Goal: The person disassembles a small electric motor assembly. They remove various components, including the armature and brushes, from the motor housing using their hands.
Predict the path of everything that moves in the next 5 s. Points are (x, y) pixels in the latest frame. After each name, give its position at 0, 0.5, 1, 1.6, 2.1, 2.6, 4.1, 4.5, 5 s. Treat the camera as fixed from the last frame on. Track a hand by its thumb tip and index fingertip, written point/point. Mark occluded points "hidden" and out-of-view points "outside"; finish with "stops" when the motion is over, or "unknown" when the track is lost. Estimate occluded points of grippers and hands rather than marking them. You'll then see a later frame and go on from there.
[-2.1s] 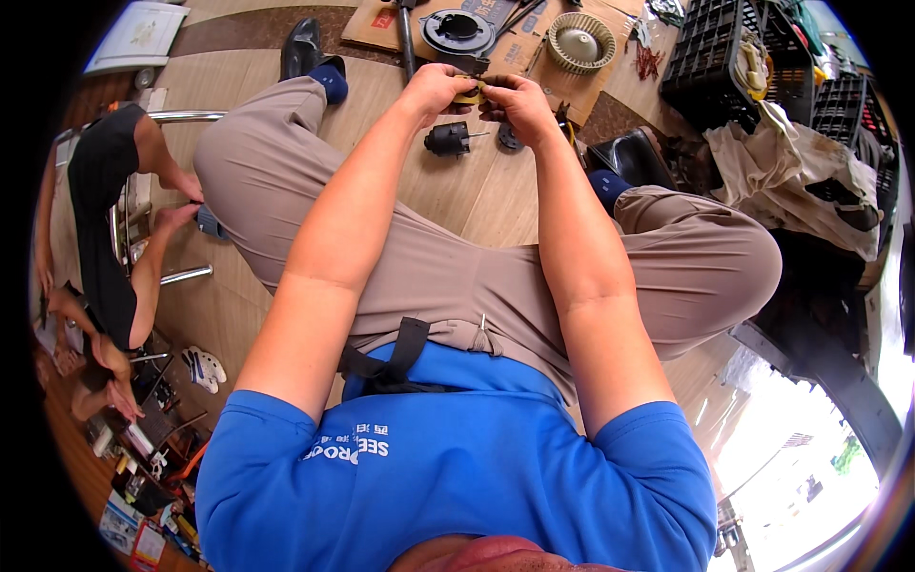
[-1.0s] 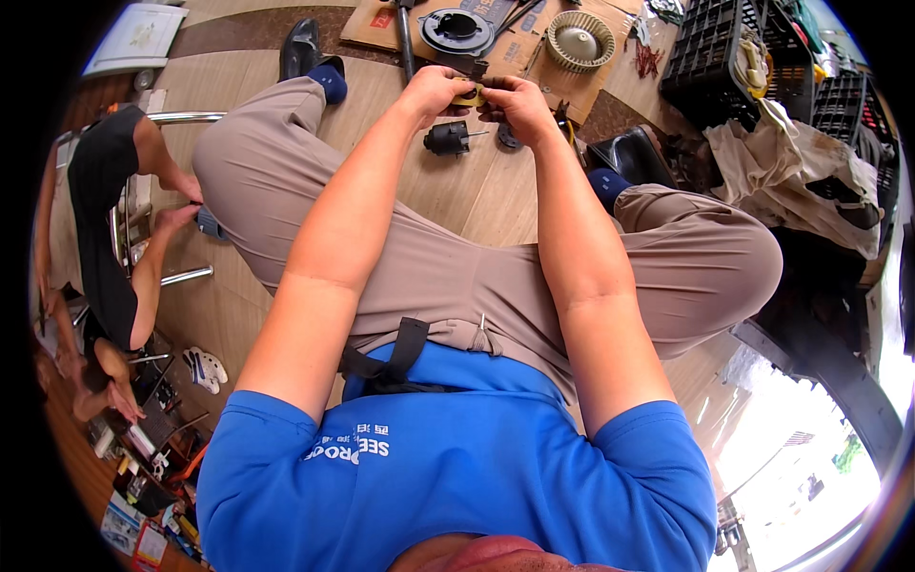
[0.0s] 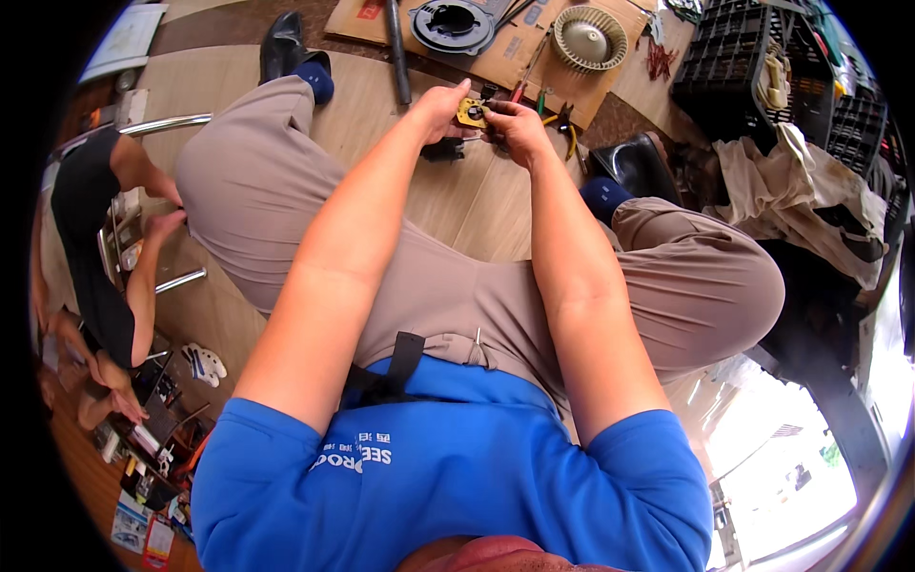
black cylindrical motor housing: (445, 147) (445, 147) (459, 139) (445, 105) (480, 208) (486, 208) (481, 213) (433, 185) (452, 223)
left hand: (469, 81)/(481, 101) (464, 88)/(468, 106) (452, 165)/(447, 134) (432, 124)/(443, 81) (473, 232)/(527, 142) (449, 270)/(519, 182) (455, 73)/(498, 180) (463, 244)/(491, 158) (437, 283)/(498, 191)
right hand: (487, 110)/(483, 103) (486, 113)/(484, 109) (489, 111)/(495, 107) (462, 113)/(461, 111) (520, 201)/(540, 194) (536, 254)/(544, 238) (555, 232)/(534, 219) (517, 227)/(525, 226) (511, 261)/(537, 247)

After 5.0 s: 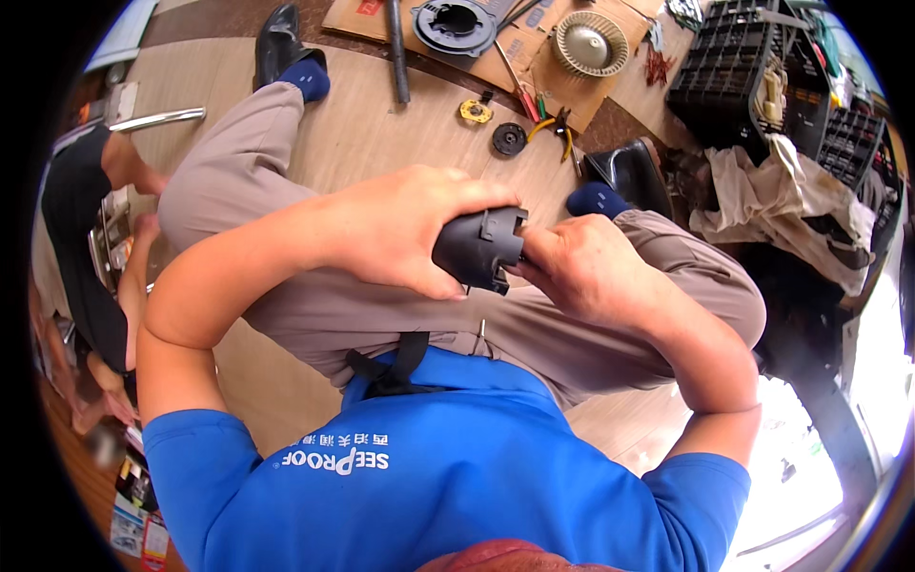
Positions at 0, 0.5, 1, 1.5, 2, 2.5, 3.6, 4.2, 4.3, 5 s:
black cylindrical motor housing: (479, 247) (469, 256) (450, 280) (457, 345) (438, 232) (466, 222) (505, 221) (492, 181) (485, 182) (446, 177)
motor armature with copper commutator and shaft: hidden hidden hidden hidden (519, 244) (588, 110) (587, 164) (597, 130) (614, 128) (656, 181)
left hand: (448, 293)/(508, 204) (445, 303)/(501, 208) (427, 339)/(474, 245) (447, 388)/(491, 318) (431, 285)/(469, 198) (418, 288)/(520, 165) (434, 286)/(545, 165) (428, 257)/(538, 107) (424, 261)/(532, 108) (413, 252)/(468, 113)
right hand: (518, 271)/(542, 258) (512, 284)/(536, 269) (495, 305)/(513, 291) (490, 371)/(513, 355) (562, 268)/(576, 259) (600, 155)/(577, 151) (559, 225)/(563, 79) (611, 126)/(612, 109) (621, 128)/(627, 110) (708, 218)/(694, 140)

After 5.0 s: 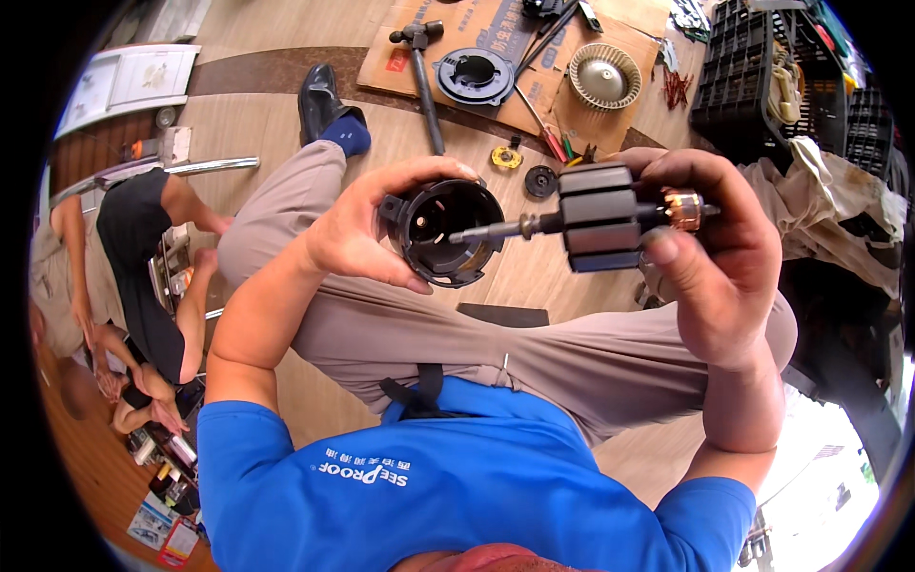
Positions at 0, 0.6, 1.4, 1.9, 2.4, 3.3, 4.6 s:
black cylindrical motor housing: (446, 230) (454, 258) (435, 348) (433, 387) (438, 385) (446, 381) (446, 380)
motor armature with copper commutator and shaft: (603, 216) (513, 237) (488, 328) (478, 376) (482, 360) (483, 394) (474, 399)
left hand: (420, 294)/(462, 171) (438, 312)/(490, 200) (403, 379)/(461, 304) (402, 397)/(463, 349) (401, 405)/(471, 359) (411, 399)/(477, 358) (416, 399)/(476, 357)
right hand: (654, 244)/(649, 165) (548, 267)/(557, 212) (525, 353)/(526, 314) (512, 402)/(512, 371) (507, 360)/(504, 340) (522, 401)/(489, 359) (511, 405)/(489, 365)

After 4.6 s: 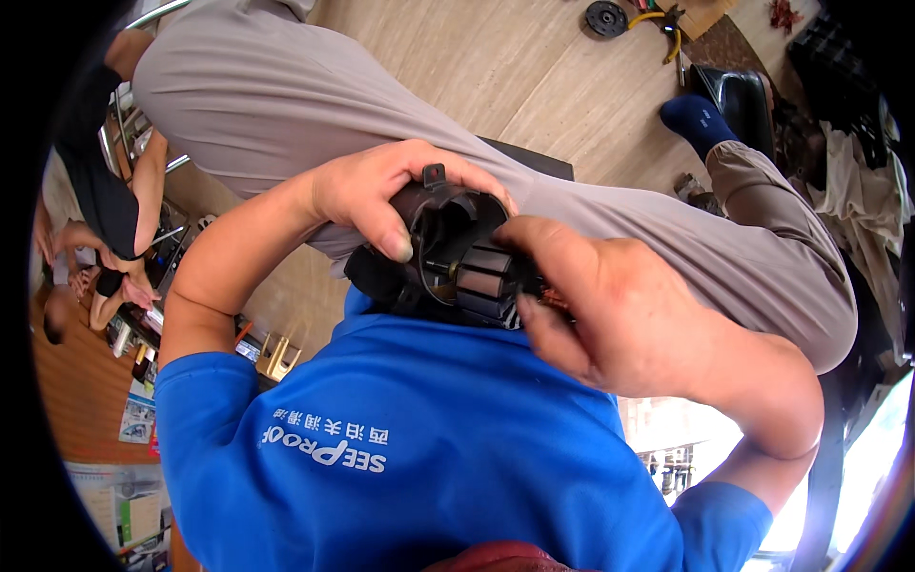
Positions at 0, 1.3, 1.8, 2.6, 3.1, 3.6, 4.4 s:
motor armature with copper commutator and shaft: (492, 283) (524, 233) (509, 260) (525, 276) (571, 280) (533, 282) (532, 277)
left hand: (397, 278)/(497, 210) (388, 289)/(493, 224) (391, 299)/(506, 212) (379, 309)/(495, 230) (390, 309)/(506, 224) (395, 309)/(501, 220) (399, 305)/(502, 242)
right hand: (549, 302)/(525, 231) (566, 240)/(548, 187) (559, 291)/(534, 217) (564, 285)/(544, 234) (625, 316)/(596, 222) (576, 298)/(545, 222) (586, 311)/(554, 232)

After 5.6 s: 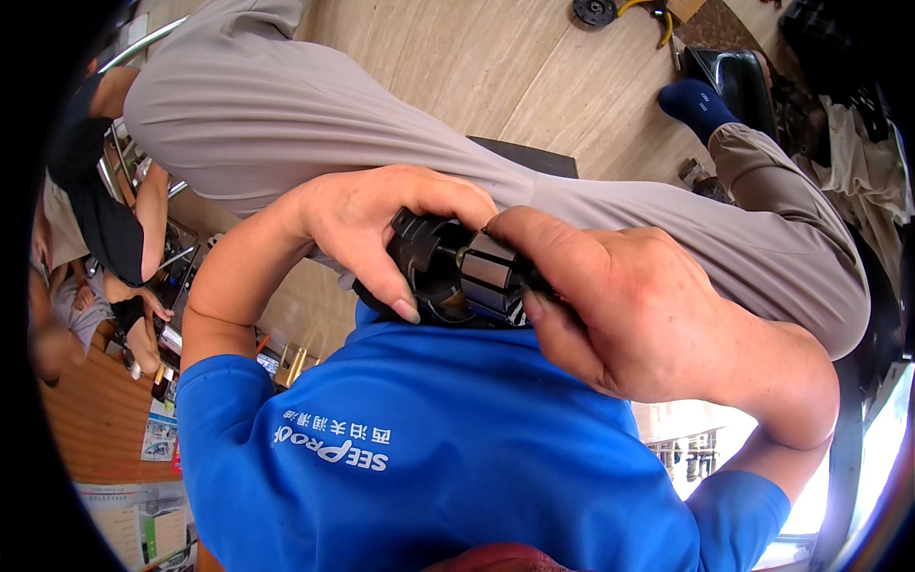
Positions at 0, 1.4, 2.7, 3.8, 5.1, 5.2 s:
black cylindrical motor housing: (437, 267) (438, 254) (439, 248) (441, 255) (447, 262) (446, 262)
motor armature with copper commutator and shaft: (495, 277) (501, 259) (497, 240) (501, 263) (483, 258) (484, 259)
left hand: (405, 316)/(496, 252) (408, 317)/(498, 212) (416, 306)/(505, 196) (422, 307)/(506, 221) stops
right hand: (550, 301)/(510, 222) (544, 286)/(552, 227) (527, 281)/(566, 257) (540, 304)/(566, 270) (505, 272)/(535, 284) (506, 268)/(528, 282)

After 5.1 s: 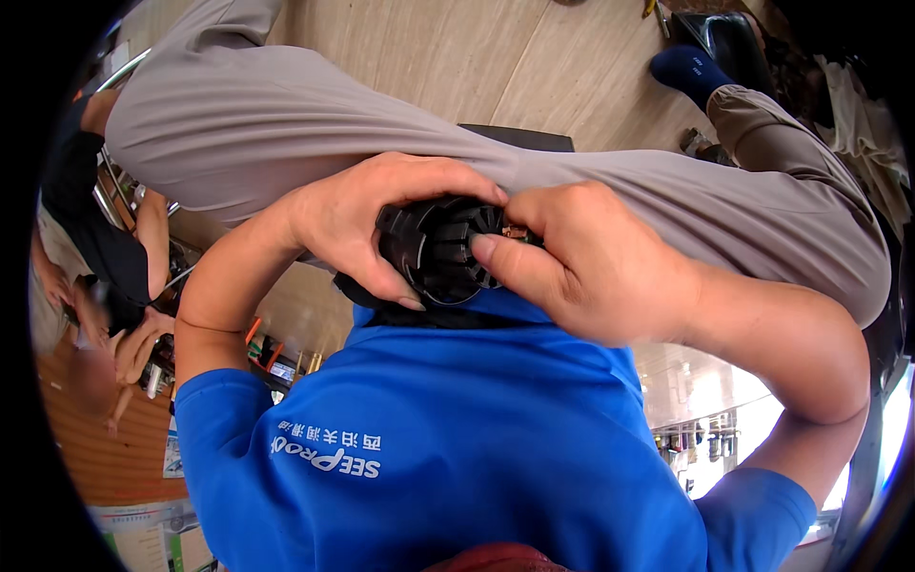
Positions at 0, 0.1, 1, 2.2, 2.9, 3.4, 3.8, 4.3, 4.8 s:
black cylindrical motor housing: (432, 252) (431, 252) (417, 243) (424, 246) (423, 246) (425, 243) (424, 230) (437, 228) (438, 224)
motor armature with copper commutator and shaft: (466, 243) (467, 244) (449, 239) (444, 256) (444, 253) (449, 251) (431, 230) (447, 224) (451, 217)
left hand: (408, 306)/(491, 206) (407, 305)/(491, 207) (407, 295)/(482, 200) (416, 252)/(484, 207) (415, 258)/(485, 205) (418, 251)/(486, 197) (395, 241)/(481, 184) (390, 215)/(494, 165) (419, 204)/(491, 173)
right hand: (489, 255)/(527, 267) (490, 251)/(520, 266) (475, 299)/(522, 245) (466, 298)/(484, 239) (462, 295)/(470, 232) (463, 281)/(474, 226) (512, 250)/(497, 181) (509, 254)/(537, 228) (492, 247)/(532, 222)

